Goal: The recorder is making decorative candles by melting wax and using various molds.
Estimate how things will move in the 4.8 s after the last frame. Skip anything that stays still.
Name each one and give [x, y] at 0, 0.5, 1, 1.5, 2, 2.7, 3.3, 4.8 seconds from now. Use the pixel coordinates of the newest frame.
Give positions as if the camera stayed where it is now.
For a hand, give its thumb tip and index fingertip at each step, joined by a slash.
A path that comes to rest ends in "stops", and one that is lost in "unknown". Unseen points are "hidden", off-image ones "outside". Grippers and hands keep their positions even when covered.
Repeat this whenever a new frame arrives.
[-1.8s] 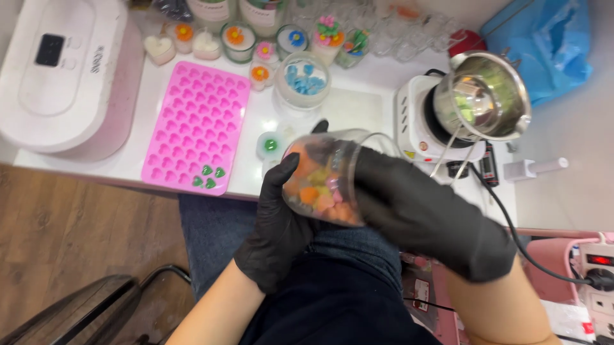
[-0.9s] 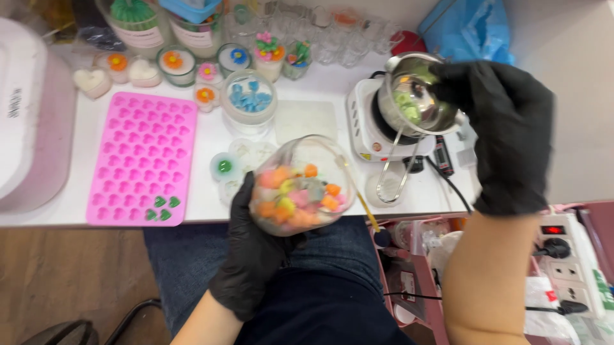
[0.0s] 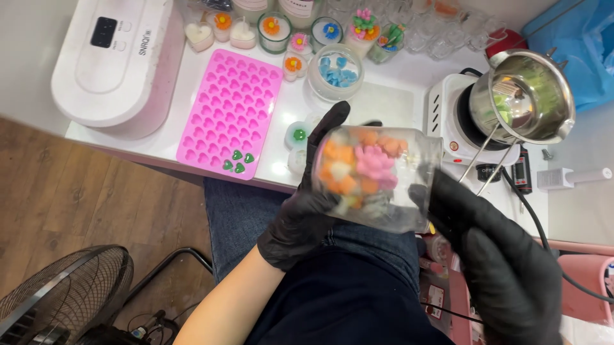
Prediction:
clear jar of colorful wax pieces: [376, 178] [388, 211] [375, 203] [385, 202] [384, 191] [331, 156] [89, 34] outside
left hand: [336, 181]/[345, 120] [356, 255]/[362, 167] [322, 236]/[350, 128] [335, 230]/[361, 136] [326, 197]/[352, 124] [257, 149]/[331, 129] [18, 183]/[72, 126] [350, 168]/[351, 139]
right hand: [459, 254]/[445, 205] [425, 219]/[405, 188] [385, 220]/[385, 183] [374, 240]/[369, 191] [373, 220]/[377, 159] [349, 179]/[320, 121] [94, 45]/[59, 51] unknown

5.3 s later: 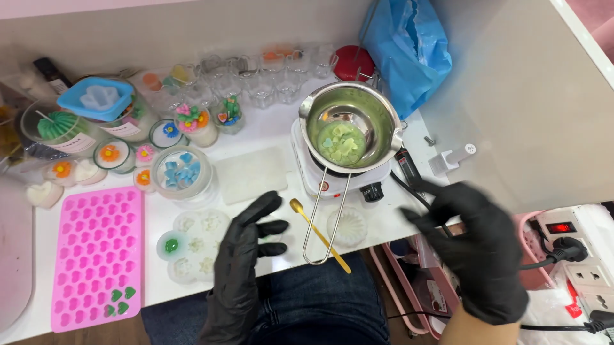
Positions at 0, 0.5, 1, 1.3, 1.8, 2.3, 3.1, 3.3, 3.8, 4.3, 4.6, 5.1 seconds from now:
long gold stirring spoon: [320, 236] [320, 236] [325, 235] [429, 223] [377, 124] [371, 114] [377, 120] [377, 117] [374, 131] [376, 122] [372, 132] [362, 130]
left hand: [248, 227]/[263, 195] [257, 217]/[282, 218] [245, 218]/[271, 218] [238, 217]/[265, 214] [305, 217]/[326, 203] [320, 204]/[346, 198] [319, 210]/[341, 198] [319, 210]/[342, 198] [312, 206]/[335, 196] [311, 207]/[331, 194] stops
right hand: [409, 211]/[419, 180] [369, 264]/[386, 275] [364, 278]/[361, 286] [491, 247]/[478, 243] [425, 117]/[425, 112] [391, 120]/[388, 116] [398, 130]/[405, 123] [395, 123]/[399, 113] [398, 140]/[400, 128] [398, 136]/[406, 131] [390, 143]/[396, 133] [380, 151]/[386, 136]

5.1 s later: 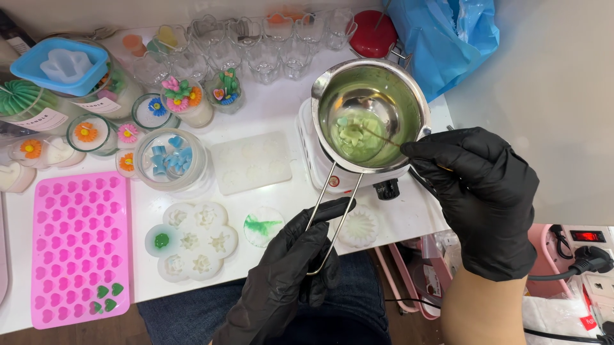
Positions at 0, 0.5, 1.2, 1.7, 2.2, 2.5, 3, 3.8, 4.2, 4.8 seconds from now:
long gold stirring spoon: [399, 147] [398, 151] [398, 155] [407, 153] [413, 156] [406, 141] [407, 161] [389, 155] [399, 148] [393, 152]
left hand: [322, 223]/[343, 204] [322, 226]/[347, 207] [321, 229]/[347, 210] stops
right hand: [411, 163]/[422, 147] [412, 167]/[422, 149] [414, 170]/[424, 154] [423, 169]/[431, 155] [425, 171]/[435, 159] [420, 157]/[426, 142] [425, 172]/[428, 160] [406, 169]/[404, 153] [413, 162]/[417, 150] [401, 161]/[406, 155]

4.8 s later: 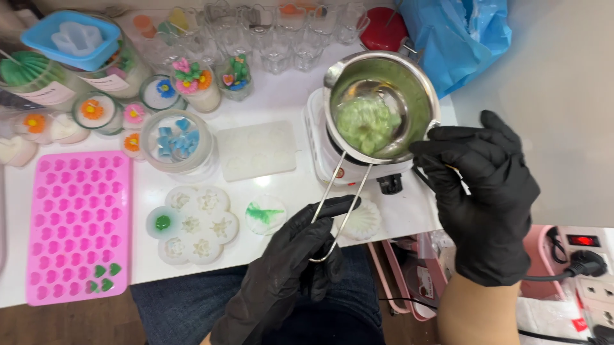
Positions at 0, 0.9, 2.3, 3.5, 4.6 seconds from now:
long gold stirring spoon: [409, 146] [419, 150] [424, 136] [414, 154] [396, 148]
steel melting pot with wire handle: [381, 108] [385, 110] [384, 110] [385, 111] [372, 118]
left hand: [326, 220]/[354, 204] [326, 221]/[354, 208] [331, 224]/[356, 209] [330, 225]/[355, 209] [326, 233]/[355, 212]
right hand: [416, 155]/[422, 148] [446, 147]/[458, 154] [447, 141]/[449, 133] [428, 158]/[438, 156] [413, 158]/[422, 154]

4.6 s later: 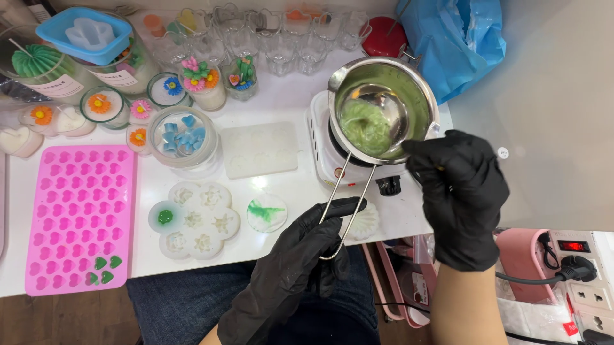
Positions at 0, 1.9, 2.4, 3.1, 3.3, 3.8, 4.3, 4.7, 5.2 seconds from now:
steel melting pot with wire handle: [383, 111] [333, 128] [333, 128] hidden hidden hidden hidden hidden hidden
left hand: [332, 223]/[360, 205] [208, 280]/[195, 267] [108, 311]/[119, 301] [118, 289]/[128, 280] [122, 290]/[127, 280] [124, 285]/[132, 279] [124, 285]/[129, 284] [123, 283]/[129, 281] [118, 281]/[130, 281]

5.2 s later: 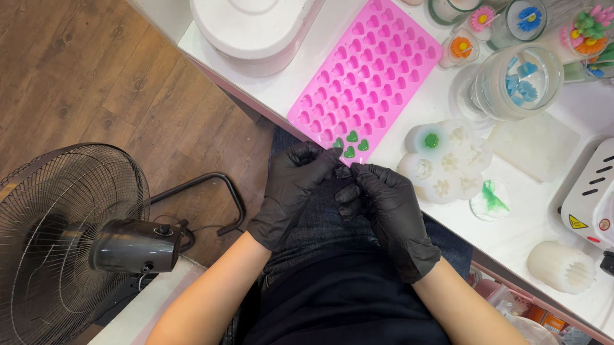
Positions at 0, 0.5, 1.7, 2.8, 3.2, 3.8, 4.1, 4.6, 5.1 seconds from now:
left hand: [333, 153]/[334, 160] [337, 157]/[337, 159] [337, 151]/[339, 150] [330, 149]/[332, 157] [338, 166]/[333, 146] [340, 167]/[339, 143] [336, 163]/[340, 142] [340, 169]/[346, 142] [338, 169]/[342, 140]

